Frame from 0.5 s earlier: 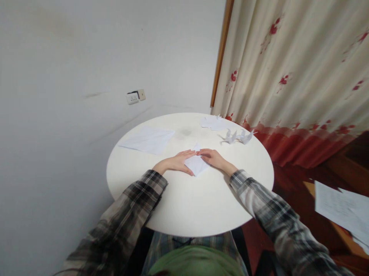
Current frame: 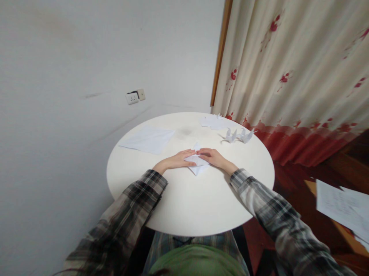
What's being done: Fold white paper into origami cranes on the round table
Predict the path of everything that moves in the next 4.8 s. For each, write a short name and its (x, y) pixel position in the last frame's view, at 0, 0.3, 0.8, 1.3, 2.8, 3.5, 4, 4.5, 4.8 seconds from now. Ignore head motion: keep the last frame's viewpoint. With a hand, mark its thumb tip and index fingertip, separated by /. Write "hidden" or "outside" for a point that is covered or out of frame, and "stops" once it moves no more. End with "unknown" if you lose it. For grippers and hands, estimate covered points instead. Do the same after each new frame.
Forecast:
partly folded white origami paper: (197, 162) (196, 161) (196, 159) (198, 158) (200, 155) (191, 150) stops
left hand: (196, 164)/(197, 153) (194, 153)/(197, 152) (193, 151)/(190, 157) (192, 153)/(191, 156) (198, 160)/(203, 152) (193, 154)/(192, 147) (194, 156)/(194, 148) stops
right hand: (200, 156)/(196, 155) (201, 151)/(196, 153) (200, 156)/(197, 155) (202, 153)/(198, 154) (206, 152)/(204, 150) (203, 148)/(203, 150) (202, 149)/(203, 153) (205, 150)/(199, 151) (208, 151)/(199, 150)

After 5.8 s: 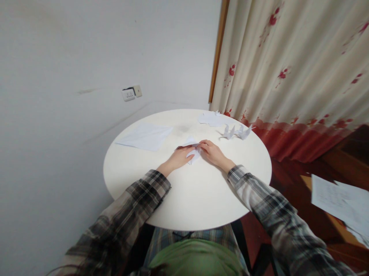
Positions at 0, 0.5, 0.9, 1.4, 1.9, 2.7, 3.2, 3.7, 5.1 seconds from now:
partly folded white origami paper: (193, 150) (193, 149) (193, 148) (192, 146) (192, 146) (193, 145) stops
left hand: (193, 155)/(196, 149) (194, 156)/(198, 151) (196, 157)/(199, 156) (197, 158)/(199, 153) (192, 155)/(197, 151) (193, 152)/(193, 153) (194, 153)/(194, 155) (196, 157)/(197, 154) (197, 156)/(197, 154)
right hand: (203, 149)/(196, 148) (202, 149)/(197, 148) (201, 148)/(198, 147) (202, 148)/(199, 147) (202, 151)/(199, 151) (205, 151)/(202, 150) (203, 146)/(202, 146) stops

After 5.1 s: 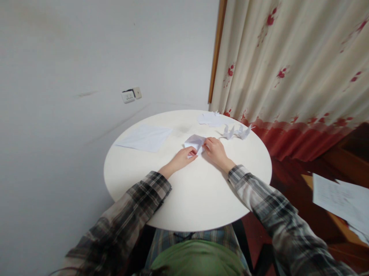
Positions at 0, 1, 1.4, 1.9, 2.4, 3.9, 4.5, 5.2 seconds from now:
left hand: (197, 156)/(197, 155) (195, 157)/(195, 154) (192, 157)/(195, 154) (191, 158)/(194, 154) (195, 156)/(196, 157) (197, 160)/(201, 156) (198, 162)/(202, 159) (197, 160)/(204, 159)

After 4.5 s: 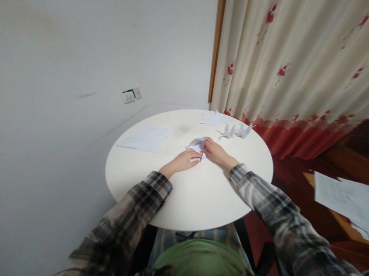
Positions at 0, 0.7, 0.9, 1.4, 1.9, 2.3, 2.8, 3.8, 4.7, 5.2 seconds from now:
right hand: (203, 151)/(203, 149) (203, 151)/(203, 150) (203, 150)/(203, 151) (203, 151)/(203, 150) (203, 151)/(203, 151) (203, 151)/(203, 151) (203, 151)/(203, 151) (203, 152)/(203, 151) (202, 150)/(202, 150) (205, 146)/(205, 136)

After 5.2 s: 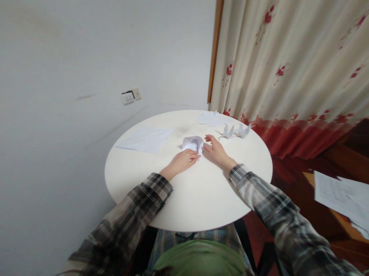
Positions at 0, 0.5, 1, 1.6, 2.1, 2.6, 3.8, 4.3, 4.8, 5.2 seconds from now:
partly folded white origami paper: (193, 145) (195, 148) (192, 151) (192, 153) stops
left hand: (196, 159)/(201, 158) (197, 158)/(198, 159) (200, 154)/(193, 154) (196, 152)/(195, 153) (197, 159)/(197, 151) (196, 156)/(195, 157) (194, 155)/(196, 154) (194, 155)/(194, 154) (193, 154)/(194, 154) (194, 154)/(198, 152)
right hand: (204, 147)/(205, 137) (198, 157)/(199, 142) (193, 161)/(195, 144) (191, 164)/(195, 144) (192, 164)/(195, 144) (193, 161)/(195, 145) (194, 166)/(194, 144) (194, 162)/(195, 146) (195, 158)/(195, 147) (198, 155)/(195, 148)

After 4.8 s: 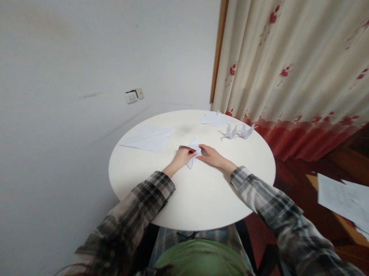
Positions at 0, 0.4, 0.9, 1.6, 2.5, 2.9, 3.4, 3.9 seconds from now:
partly folded white origami paper: (194, 153) (194, 154) (196, 157) (201, 163) stops
left hand: (195, 154)/(196, 154) (196, 153)/(200, 152) (199, 156)/(201, 156) (202, 166)/(204, 162) (201, 172)/(204, 170) (200, 172)/(205, 170) (202, 174)/(208, 172) (201, 179)/(209, 180)
right hand: (197, 157)/(197, 147) (200, 154)/(197, 148) (199, 158)/(199, 149) (204, 165)/(200, 153) (206, 164)/(202, 152) stops

